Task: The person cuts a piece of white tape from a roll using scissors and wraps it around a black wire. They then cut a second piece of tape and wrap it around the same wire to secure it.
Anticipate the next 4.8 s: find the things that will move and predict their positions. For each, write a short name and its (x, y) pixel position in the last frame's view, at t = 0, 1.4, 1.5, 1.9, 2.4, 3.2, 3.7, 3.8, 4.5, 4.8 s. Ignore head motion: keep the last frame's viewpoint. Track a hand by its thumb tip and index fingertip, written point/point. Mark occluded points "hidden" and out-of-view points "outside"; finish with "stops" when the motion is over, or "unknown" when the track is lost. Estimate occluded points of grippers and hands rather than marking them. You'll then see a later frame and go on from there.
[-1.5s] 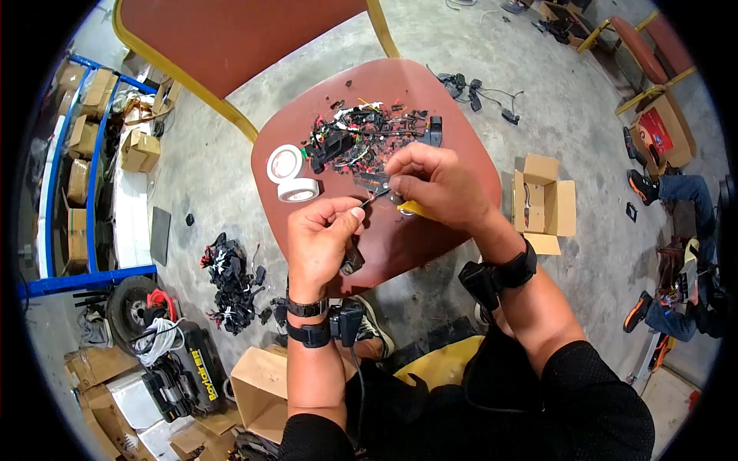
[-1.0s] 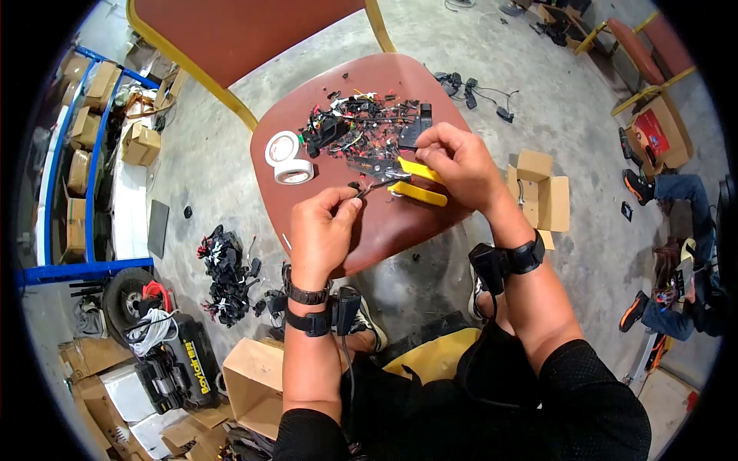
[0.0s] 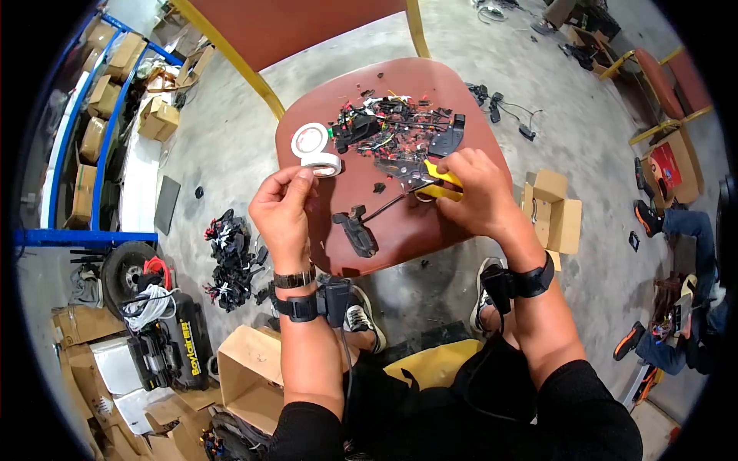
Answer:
white tape roll: (322, 165) (326, 160) (340, 166) (383, 207) (385, 216) (394, 216) (391, 213) (389, 213) (378, 210) (374, 210)
yellow-handled wire stripper: (427, 176) (421, 168) (421, 167) (414, 156) stops
left hand: (305, 170)/(305, 168) (316, 167)/(307, 150) (330, 174)/(321, 156) (374, 221)/(370, 196) (374, 227)/(372, 206) (389, 229)/(391, 204) (389, 231)/(382, 211) (386, 230)/(379, 210) (375, 225)/(368, 209) (368, 224)/(361, 206)
right hand: (447, 193)/(445, 170) (446, 177)/(445, 156) (442, 177)/(442, 154) (418, 217)/(407, 199) (421, 221)/(409, 209) (421, 213)/(410, 198) (424, 205)/(415, 183) (426, 203)/(418, 180) (434, 196)/(427, 171) (436, 195)/(429, 170)

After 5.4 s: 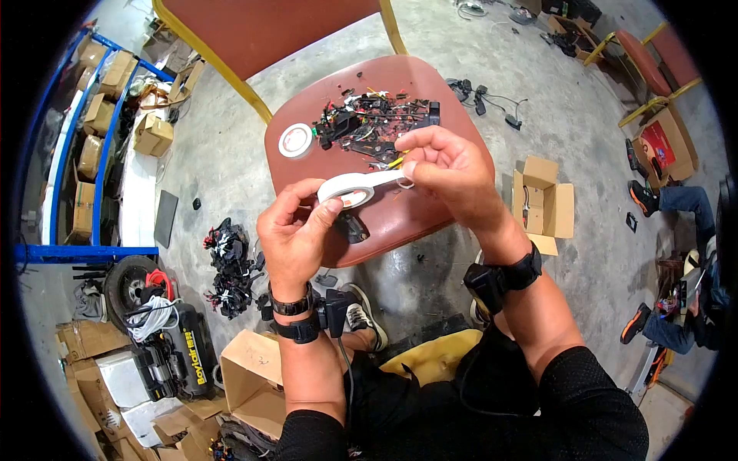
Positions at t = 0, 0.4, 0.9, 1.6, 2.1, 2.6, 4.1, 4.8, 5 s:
white tape roll: (346, 190) (319, 175) (313, 165) (304, 159) (306, 162) (301, 159) (327, 152) (370, 169) (374, 171)
small metal scissors: (402, 181) (402, 181) (395, 171) (413, 172) (423, 174) (437, 170) (404, 144) (419, 120) (425, 120)
left hand: (338, 203)/(329, 187) (313, 181)/(303, 169) (308, 162)/(299, 154) (293, 155)/(289, 145) (298, 158)/(292, 147) (288, 156)/(286, 148) (321, 155)/(312, 142) (372, 187)/(363, 165) (373, 190)/(364, 169)
right hand: (412, 166)/(402, 147) (417, 179)/(412, 178) (418, 172)/(412, 169) (430, 171)/(419, 160) (439, 170)/(429, 160) (454, 175)/(450, 158) (408, 156)/(390, 137) (412, 134)/(402, 127) (418, 135)/(406, 127)

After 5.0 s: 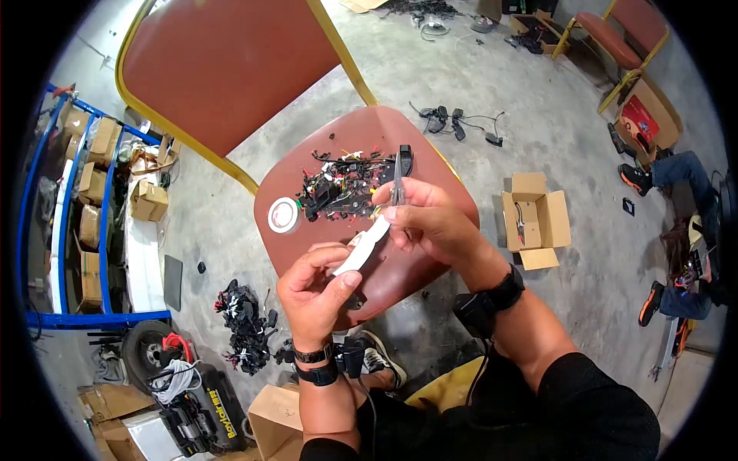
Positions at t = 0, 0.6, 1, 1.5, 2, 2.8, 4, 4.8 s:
white tape roll: (355, 256) (357, 273) (379, 296) (413, 308) (414, 316) (367, 307) (339, 307) (360, 319)
small metal scissors: (398, 187) (405, 201) (414, 212) (416, 234) (415, 236) (413, 231) (388, 267) (386, 288)
left hand: (356, 275)/(346, 256) (363, 294)/(352, 273) (386, 309)/(373, 284) (410, 299)/(397, 268) (411, 317)/(408, 294) (371, 302)/(363, 270) (342, 307)/(329, 267) (364, 316)/(354, 273)
right hand: (390, 213)/(379, 204) (394, 235)/(382, 212) (404, 251)/(388, 219) (415, 279)/(392, 246) (418, 273)/(400, 255) (423, 247)/(384, 224) (424, 296)/(391, 262) (416, 310)/(389, 279)

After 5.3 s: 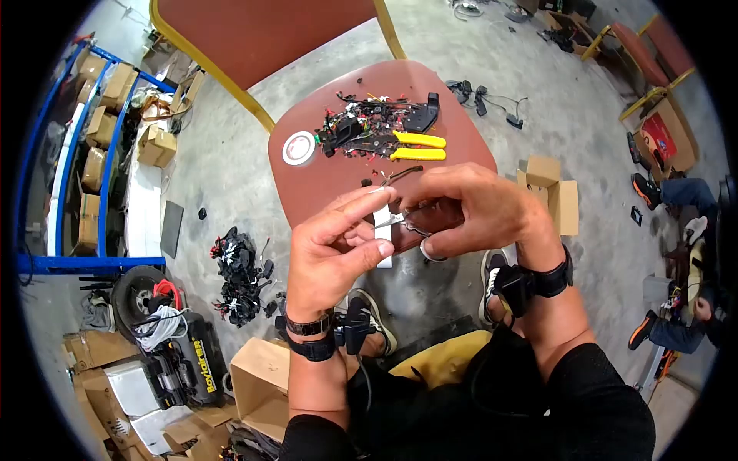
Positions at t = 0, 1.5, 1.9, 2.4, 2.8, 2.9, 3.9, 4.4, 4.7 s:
white tape roll: (384, 242) (381, 244) (336, 213) (315, 190) (335, 188) stops
small metal scissors: (407, 218) (405, 221) (449, 167) (448, 150) (433, 154) (430, 152) (444, 154) stops
small piece of white tape: hidden hidden (315, 179) (315, 163) (314, 155) (308, 152) (384, 199) (389, 206) (399, 210)
left hand: (391, 250)/(385, 193) (386, 251)/(383, 198) (332, 211)/(310, 165) (319, 183)/(304, 150) (326, 171)/(315, 145) (315, 165)/(306, 141) (385, 225)/(376, 178) (385, 211)/(372, 172) (393, 215)/(386, 178)
right hand: (435, 249)/(413, 208) (437, 236)/(415, 210) (461, 185)/(453, 169) (466, 159)/(459, 147) (449, 153)/(445, 145) (445, 147)/(442, 140) (393, 215)/(381, 197) (403, 201)/(394, 194) (407, 197)/(407, 202)

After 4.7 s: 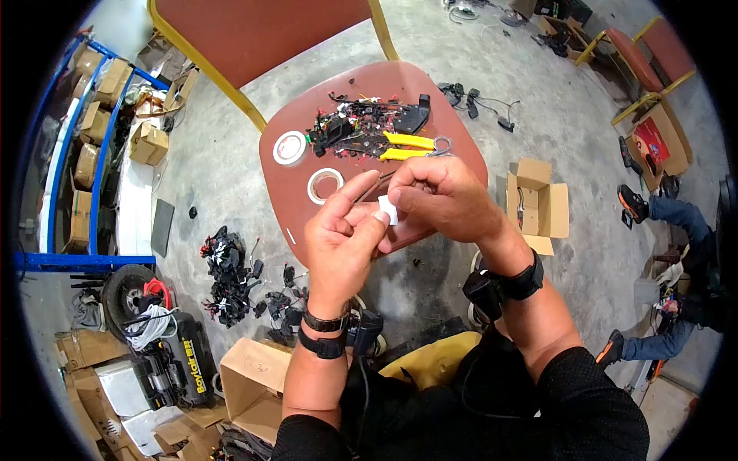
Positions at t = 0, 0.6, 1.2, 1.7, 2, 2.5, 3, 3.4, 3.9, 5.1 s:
small metal scissors: (434, 150) (434, 150) (434, 150) (434, 150) (434, 150) (434, 150) (436, 155) (430, 161) (426, 166) (374, 184)
small piece of white tape: (387, 210) (388, 217) (389, 217) (389, 215) (389, 215) (371, 203) (352, 186) (349, 175) (346, 175) (357, 185)
left hand: (382, 215)/(375, 177) (377, 212)/(384, 211) (378, 211)/(384, 213) (378, 208)/(385, 208) (376, 210)/(383, 210) (355, 201)/(362, 200) (335, 183)/(342, 182) (332, 171)/(339, 171) (329, 170)/(336, 171) (343, 186)/(350, 174)
right hand: (396, 197)/(396, 202) (393, 209)/(395, 212) (394, 205)/(393, 213) (395, 199)/(398, 209) (395, 200)/(397, 209) (426, 155)/(419, 162) (456, 155)/(446, 142) (452, 158)/(438, 143) (449, 161)/(435, 150) (384, 202)/(383, 182)

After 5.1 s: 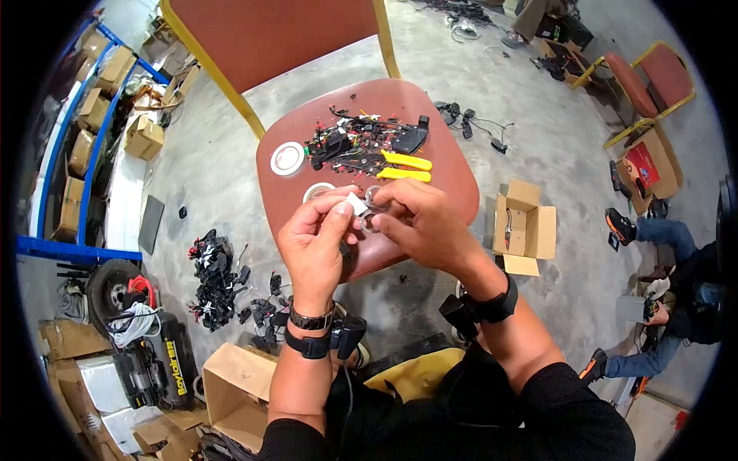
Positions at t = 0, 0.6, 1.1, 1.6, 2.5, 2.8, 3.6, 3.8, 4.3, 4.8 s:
small metal scissors: (374, 205) (370, 210) (357, 205) (354, 205) (351, 198) (356, 181) (358, 187) (362, 189) (379, 178) (383, 176)
small piece of white tape: (356, 204) (355, 203) (318, 193) (322, 185) (322, 184) (331, 179) (342, 183) (345, 187) (360, 194) (369, 196)
left hand: (343, 204)/(351, 193) (342, 201)/(349, 193) (305, 197)/(314, 192) (321, 204)/(316, 186) (313, 191)/(314, 172) (320, 188)/(316, 176) (339, 203)/(334, 184) (341, 207)/(336, 187) (354, 215)/(350, 195) (365, 219)/(361, 194)
right hand: (381, 222)/(381, 202) (382, 222)/(374, 192) (378, 228)/(363, 200) (377, 231)/(362, 206) (367, 222)/(357, 202) (372, 210)/(361, 191) (372, 214)/(360, 196) (375, 215)/(364, 197) (382, 202)/(378, 176) (384, 202)/(382, 170)

